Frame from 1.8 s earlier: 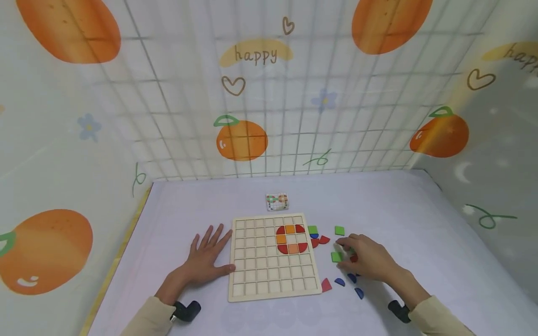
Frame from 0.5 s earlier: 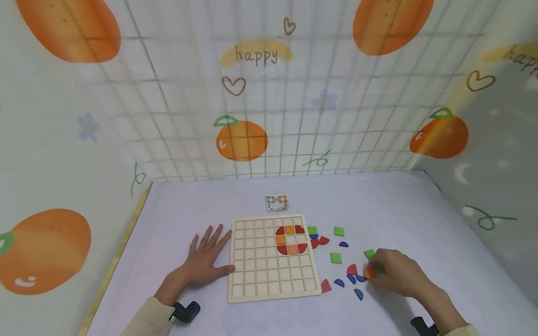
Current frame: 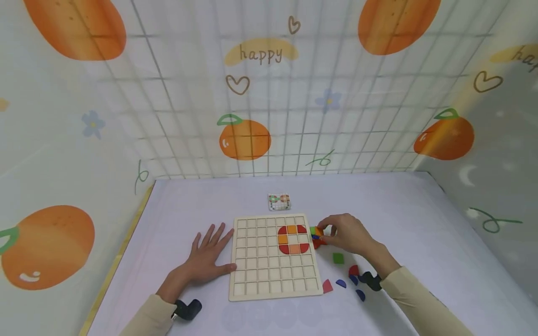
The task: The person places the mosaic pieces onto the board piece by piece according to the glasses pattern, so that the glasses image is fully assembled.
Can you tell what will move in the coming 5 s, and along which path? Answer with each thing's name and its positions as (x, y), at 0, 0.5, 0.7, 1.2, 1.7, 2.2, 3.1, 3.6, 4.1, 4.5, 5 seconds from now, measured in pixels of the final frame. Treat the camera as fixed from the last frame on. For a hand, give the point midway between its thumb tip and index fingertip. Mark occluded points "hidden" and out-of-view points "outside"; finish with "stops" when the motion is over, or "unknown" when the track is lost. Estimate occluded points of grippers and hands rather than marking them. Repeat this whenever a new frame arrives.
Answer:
orange square tile: (319, 232) (306, 239) stops
right hand: (317, 235) (305, 242) (303, 243) (302, 240) (299, 243) (298, 246) (329, 260) (329, 258) (316, 235) (315, 237) (317, 240)

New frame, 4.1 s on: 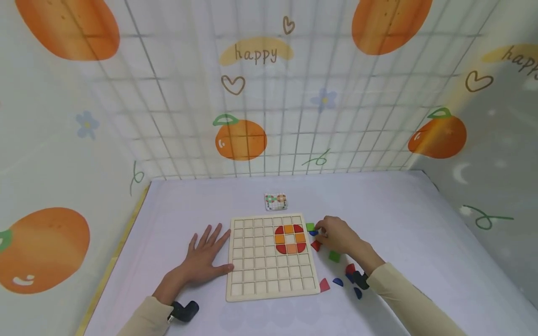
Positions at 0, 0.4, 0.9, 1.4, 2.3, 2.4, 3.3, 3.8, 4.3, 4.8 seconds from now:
blue semicircle tile: (314, 233) (314, 234) (319, 238) (313, 253) (303, 261) stops
right hand: (313, 234) (312, 236) (313, 239) (308, 256) (300, 261) (300, 262) (298, 264) (298, 263) (318, 248) (336, 247)

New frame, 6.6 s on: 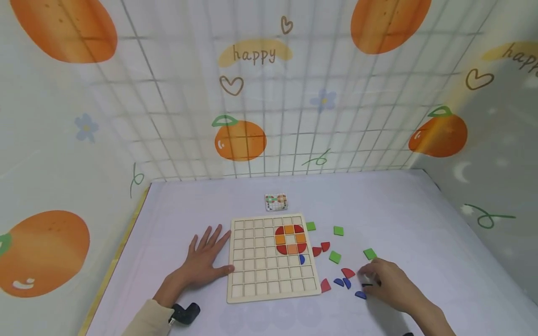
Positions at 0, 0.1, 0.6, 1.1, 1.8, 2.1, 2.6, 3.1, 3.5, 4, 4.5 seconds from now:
blue semicircle tile: (367, 285) (368, 284) (364, 289) (360, 298) (324, 265) (313, 260) (306, 271) stops
right hand: (358, 281) (363, 285) (356, 291) (356, 299) (318, 268) (309, 260) (304, 268) (301, 270) (315, 273) (353, 292) (365, 292)

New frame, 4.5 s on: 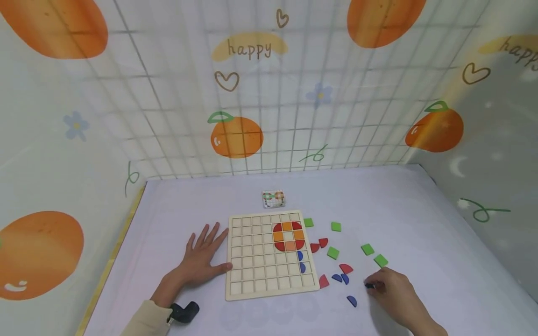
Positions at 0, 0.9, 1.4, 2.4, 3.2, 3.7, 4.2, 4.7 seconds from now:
blue semicircle tile: (370, 286) (328, 271) (295, 282) stops
right hand: (363, 287) (324, 270) (293, 282) (290, 285) (291, 286) (294, 284) (318, 238) (331, 229)

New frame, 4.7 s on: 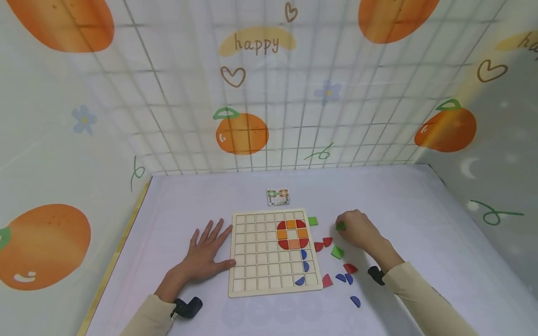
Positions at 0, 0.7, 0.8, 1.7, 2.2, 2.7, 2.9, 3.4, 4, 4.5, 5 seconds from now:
green square tile: (340, 226) (277, 234) (273, 236) stops
green square tile: (313, 221) (313, 221) (313, 221) (313, 221) (313, 221) (312, 221) (313, 221) (315, 217) (263, 235) stops
right hand: (335, 229) (274, 234) (270, 238) (269, 239) (273, 237) (304, 224) (313, 225) (309, 221) (260, 237) stops

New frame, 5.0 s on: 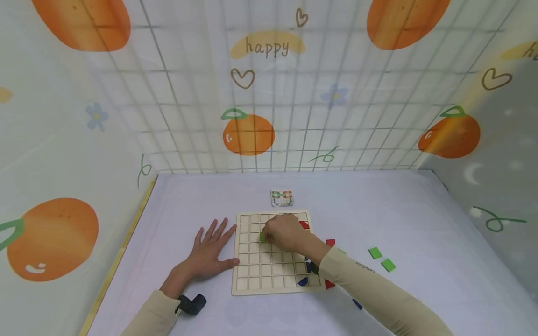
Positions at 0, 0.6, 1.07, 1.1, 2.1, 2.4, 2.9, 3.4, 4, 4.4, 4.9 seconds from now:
red quarter-circle tile: (322, 248) (322, 248) (322, 248) (322, 248) (322, 248) (322, 246) (324, 239) (291, 213) (267, 226) stops
right hand: (265, 240) (268, 238) (305, 245) (308, 247) (328, 251) (315, 248) (316, 242) (287, 215) (263, 223) (264, 226) (262, 227)

